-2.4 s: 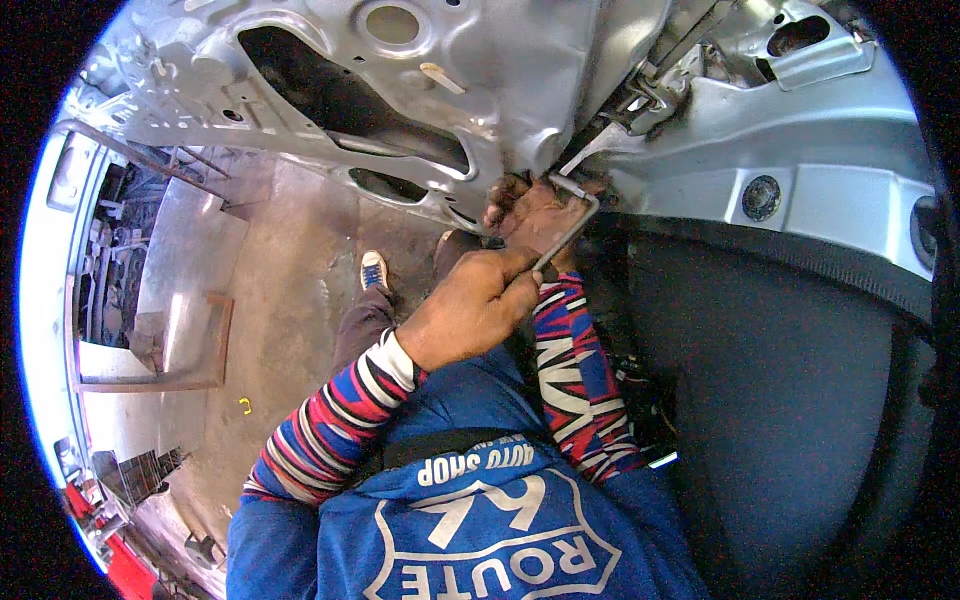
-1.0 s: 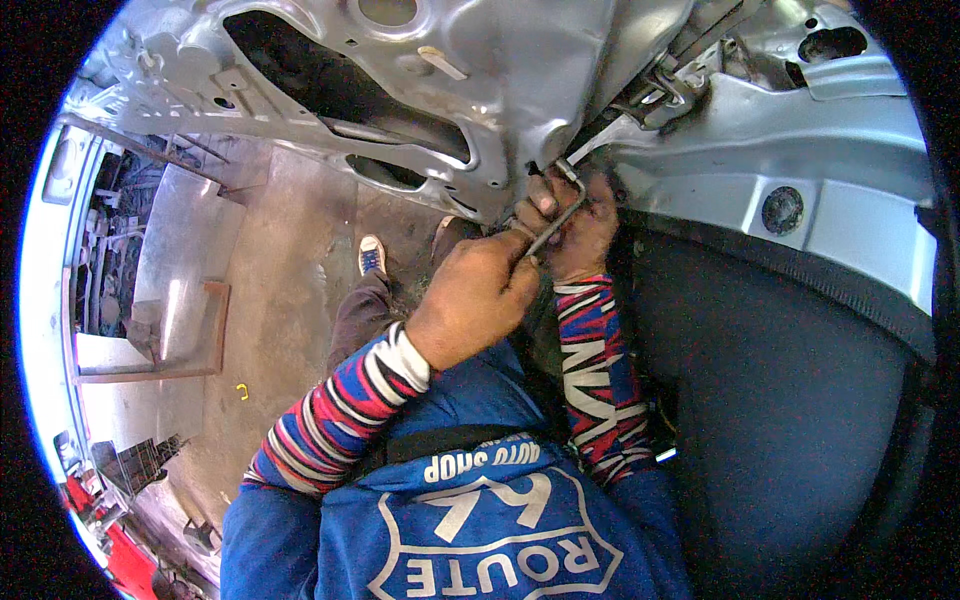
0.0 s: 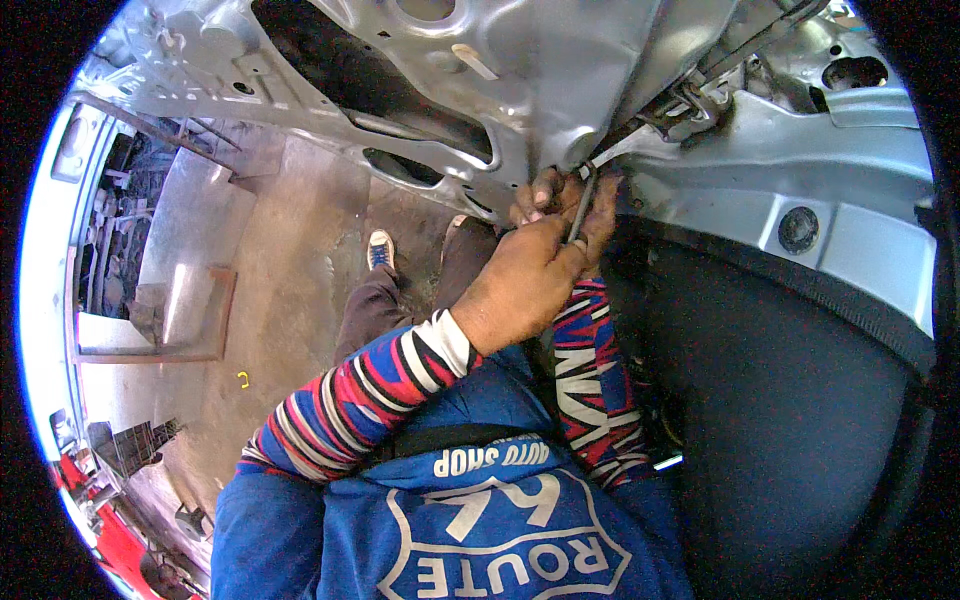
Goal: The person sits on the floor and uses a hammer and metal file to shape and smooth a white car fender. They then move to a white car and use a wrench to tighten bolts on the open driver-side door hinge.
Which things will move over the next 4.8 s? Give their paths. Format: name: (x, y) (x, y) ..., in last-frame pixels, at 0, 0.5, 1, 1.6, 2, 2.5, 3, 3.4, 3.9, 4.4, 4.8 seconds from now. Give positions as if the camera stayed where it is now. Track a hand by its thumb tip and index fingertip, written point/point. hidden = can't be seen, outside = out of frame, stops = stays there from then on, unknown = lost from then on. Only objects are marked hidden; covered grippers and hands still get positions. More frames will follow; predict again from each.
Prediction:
L-shaped metal socket wrench: (581, 210) (583, 209) (585, 205) (582, 202) (579, 203) (574, 207) (573, 203) (570, 203) (570, 203) (577, 216) (591, 192)
left hand: (579, 243)/(570, 237) (590, 241)/(584, 251) (596, 232)/(602, 253) (591, 230)/(598, 223) (581, 231)/(574, 204) (565, 239)/(562, 235) (558, 243)/(544, 247) (547, 238)/(528, 241) (540, 256)/(539, 245) (564, 278)/(549, 271) (611, 204)/(608, 269)
right hand: (615, 168)/(552, 181) (607, 167)/(564, 191) (599, 150)/(554, 197) (612, 146)/(555, 196) (606, 146)/(555, 177) (609, 154)/(562, 208) (599, 161)/(569, 175) (592, 163)/(558, 174) (600, 160)/(568, 168) (608, 163)/(563, 170) (615, 173)/(564, 191)

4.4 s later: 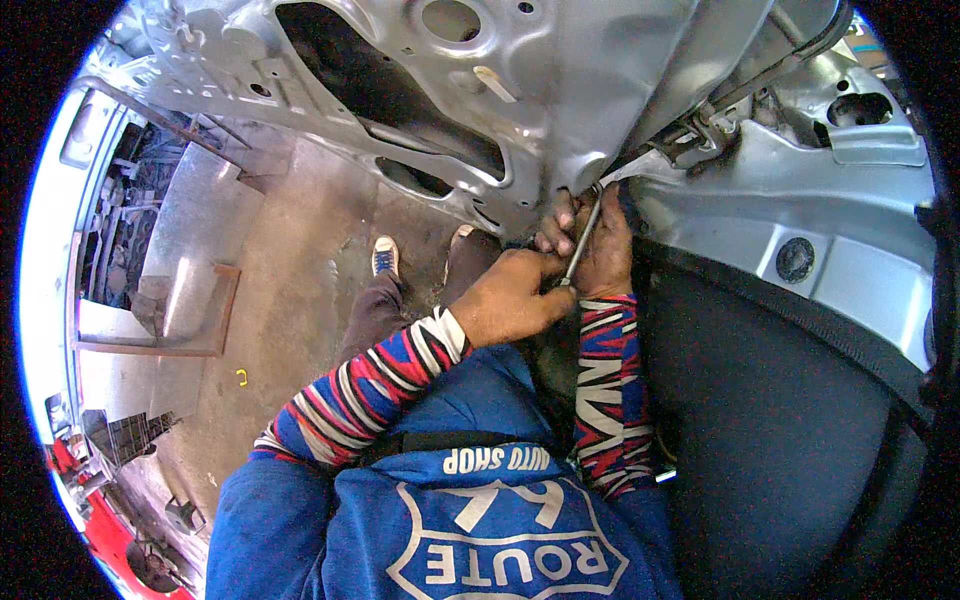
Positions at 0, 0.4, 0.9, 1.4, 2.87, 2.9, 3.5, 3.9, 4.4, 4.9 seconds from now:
L-shaped metal socket wrench: (585, 234) (600, 212) (571, 229) (583, 224) (403, 304) (402, 299) (397, 277) (399, 214) (382, 221) (380, 221)
left hand: (571, 293)/(556, 285) (620, 226)/(614, 286) (548, 274)/(537, 262) (549, 268)/(543, 258) (416, 316)/(421, 315) (418, 316)/(422, 316) (410, 291)/(416, 297) (420, 226)/(430, 217) (396, 245)/(411, 257) (394, 241)/(409, 236)
right hand: (617, 184)/(574, 189) (623, 194)/(574, 210) (610, 181)/(554, 197) (616, 192)/(591, 190) (564, 174)/(560, 186) (563, 173)/(559, 184) (563, 170)/(558, 179) (571, 177)/(559, 188) (576, 170)/(568, 183) (574, 171)/(567, 183)

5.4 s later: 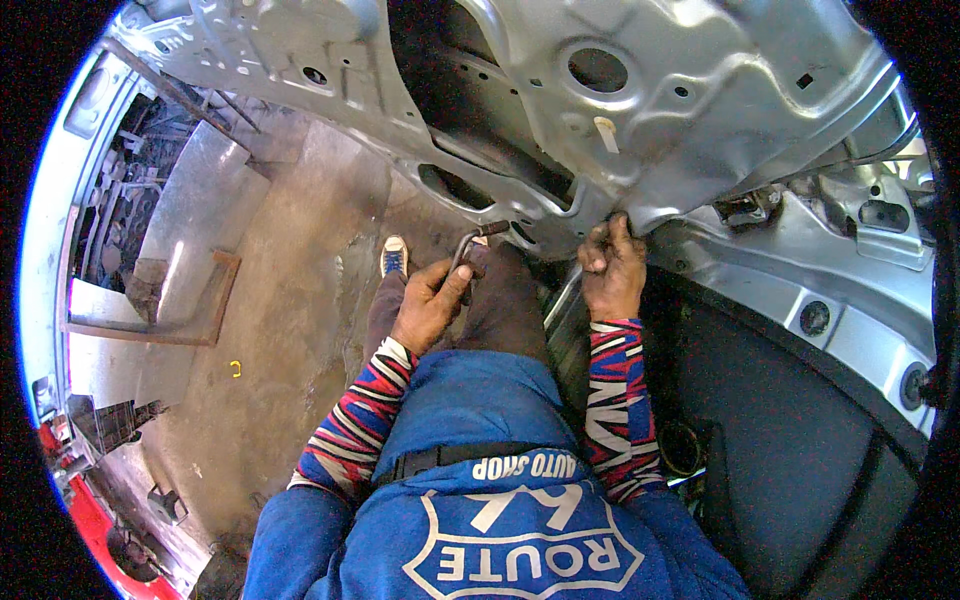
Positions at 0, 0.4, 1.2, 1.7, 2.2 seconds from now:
L-shaped metal socket wrench: (462, 247) (458, 241) (470, 263) (476, 261) (487, 263)
left hand: (467, 269)/(475, 276) (450, 263)/(456, 257) (457, 283)/(462, 275) (457, 283)/(465, 273) (467, 284)/(471, 273)
right hand: (621, 218)/(611, 226) (626, 211)/(616, 217) (627, 207)/(614, 214) (626, 222)/(609, 225) (615, 204)/(608, 205)

